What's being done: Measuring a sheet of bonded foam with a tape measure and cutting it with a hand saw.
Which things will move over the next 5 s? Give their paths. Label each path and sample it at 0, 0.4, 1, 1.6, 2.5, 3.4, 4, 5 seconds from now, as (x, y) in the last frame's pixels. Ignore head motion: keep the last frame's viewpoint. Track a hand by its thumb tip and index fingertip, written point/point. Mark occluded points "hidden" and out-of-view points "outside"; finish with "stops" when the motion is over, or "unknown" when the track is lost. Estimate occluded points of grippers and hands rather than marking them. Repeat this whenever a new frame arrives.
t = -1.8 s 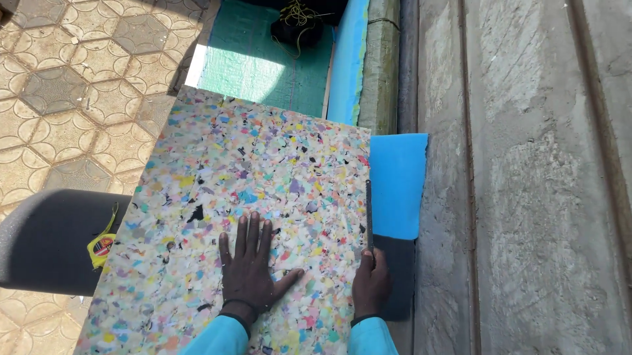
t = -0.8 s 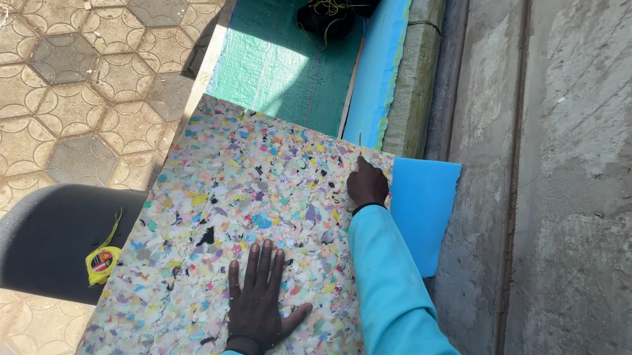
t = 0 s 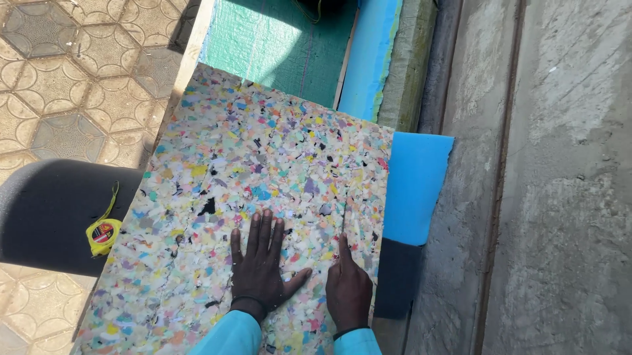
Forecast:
hacksaw blade: (344, 227) (344, 212) (340, 222) (328, 280) (331, 285) outside outside outside
left hand: (311, 270)/(280, 219) (311, 270)/(281, 219) (312, 263)/(281, 213) (311, 262)/(280, 211) (310, 259)/(279, 212) stops
right hand: (338, 264)/(345, 235) (339, 248)/(343, 221) (337, 253)/(340, 225) (323, 321)/(331, 285) (326, 320)/(332, 290) outside outside outside

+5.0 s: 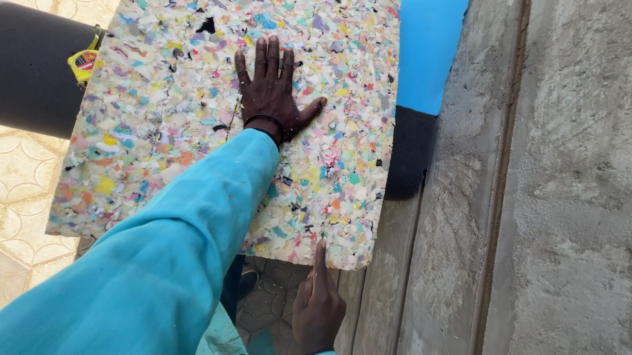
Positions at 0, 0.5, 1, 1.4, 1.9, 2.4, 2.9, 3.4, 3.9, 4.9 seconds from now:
multicoloured bonded foam sheet: (253, 65) (253, 65) (253, 65) (279, 76) outside outside (268, 93) (285, 93) (287, 73) (295, 75)
hacksaw blade: (323, 239) (382, 209) (436, 182) (412, 77) outside outside (383, 159) (413, 122) (409, 133) (254, 51)
left hand: (326, 101)/(290, 47) (329, 100)/(293, 48) (316, 92)/(288, 63) outside outside unknown

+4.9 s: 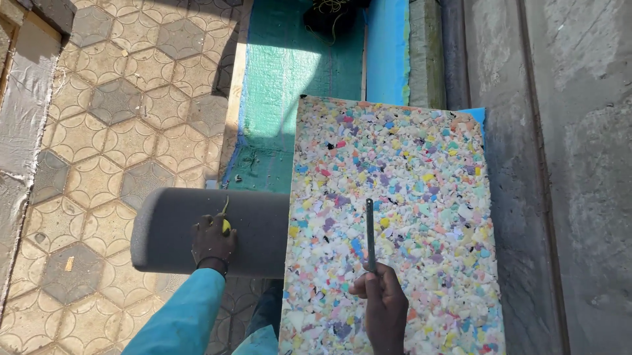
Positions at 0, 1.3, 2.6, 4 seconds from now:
hacksaw blade: (371, 248) outside outside outside
yellow tape measure: (223, 228) outside (263, 349) outside
left hand: (233, 228)/(223, 215) outside (276, 348)/(276, 331) outside
right hand: (371, 273)/(363, 266) outside outside outside

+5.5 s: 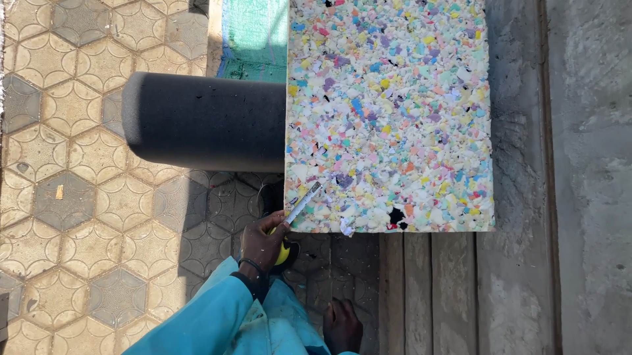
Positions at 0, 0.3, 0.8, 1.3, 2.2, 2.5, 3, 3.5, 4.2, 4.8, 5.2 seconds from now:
hacksaw blade: (331, 276) (373, 291) (390, 260) (376, 246) (372, 224) (374, 214) (373, 238) (376, 215) (370, 226) (372, 225) (387, 309)
yellow tape measure: (281, 251) (295, 236) (303, 223) (304, 225) (307, 221) (304, 222) (304, 220) (303, 221) (303, 220) (306, 218) (323, 223)
left hand: (286, 224)/(289, 220) (311, 229)/(313, 226) (320, 218)/(324, 216) (321, 220)/(322, 220) (321, 219)/(322, 221) (318, 218)/(322, 216) (317, 216)/(321, 213) (317, 216)/(321, 216) (315, 213)/(321, 211) (317, 214)/(321, 212) (347, 222)/(348, 220)
right hand: (332, 303)/(331, 299) (367, 306)/(365, 307) (382, 277)/(379, 269) (372, 265)/(371, 260) (370, 249)/(367, 248) (370, 242)/(366, 242) (370, 254)/(366, 252) (372, 242)/(367, 241) (365, 249)/(365, 243) (363, 248)/(362, 243) (382, 322)/(378, 322)

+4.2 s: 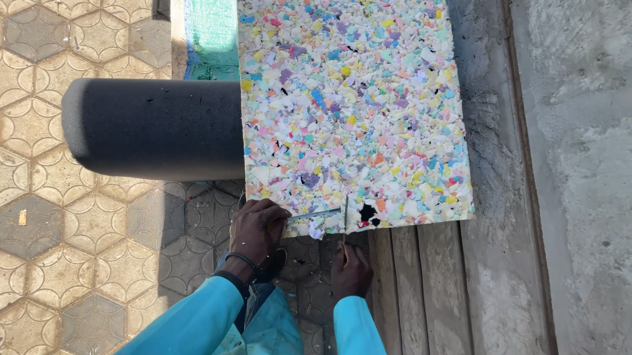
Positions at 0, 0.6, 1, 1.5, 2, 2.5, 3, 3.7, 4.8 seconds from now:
hacksaw blade: (345, 227) (347, 226) (369, 313) (410, 287) (400, 242) (392, 239) (384, 236) (382, 230) (444, 228)
yellow tape measure: (267, 227) (270, 224) (286, 228) (315, 222) (313, 226) (315, 226) (316, 228) (317, 230) (364, 220)
left hand: (280, 218)/(287, 216) (281, 219)/(286, 217) (312, 224)/(314, 223) (335, 216)/(338, 213) (331, 218)/(339, 216) (331, 220)/(337, 220) (333, 223)/(337, 222) (337, 223)/(339, 222) (379, 217)/(387, 216)
right hand: (341, 251)/(341, 245) (338, 250)/(337, 246) (364, 329)/(360, 328) (403, 294)/(397, 298) (396, 263)/(392, 261) (391, 261)/(386, 256) (382, 253)/(377, 248) (380, 249)/(378, 242) (429, 237)/(429, 225)

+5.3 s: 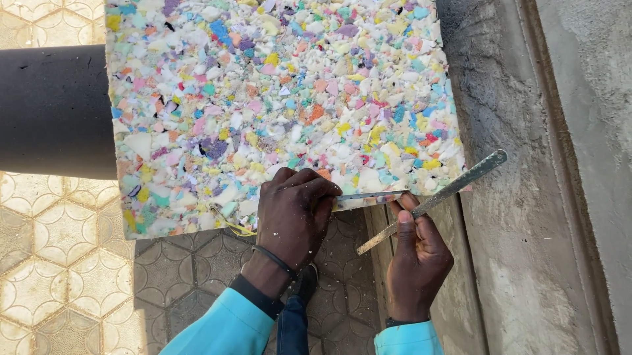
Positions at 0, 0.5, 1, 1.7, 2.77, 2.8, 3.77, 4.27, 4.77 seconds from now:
hacksaw blade: (431, 203) (418, 232) (400, 229) (397, 232) (444, 195) (446, 193) (308, 9) outside outside
yellow tape measure: (304, 203) (302, 205) (301, 206) (304, 202) (302, 200) (302, 202) outside outside outside
left hand: (328, 196)/(340, 196) (328, 198)/(337, 198) (325, 200)/(335, 197) (327, 197)/(335, 194) (324, 188)/(330, 185) (320, 185)/(326, 182) outside outside outside
right hand: (404, 214)/(404, 198) (415, 265)/(407, 254) (399, 253)/(394, 244) (395, 253)/(390, 244) unknown

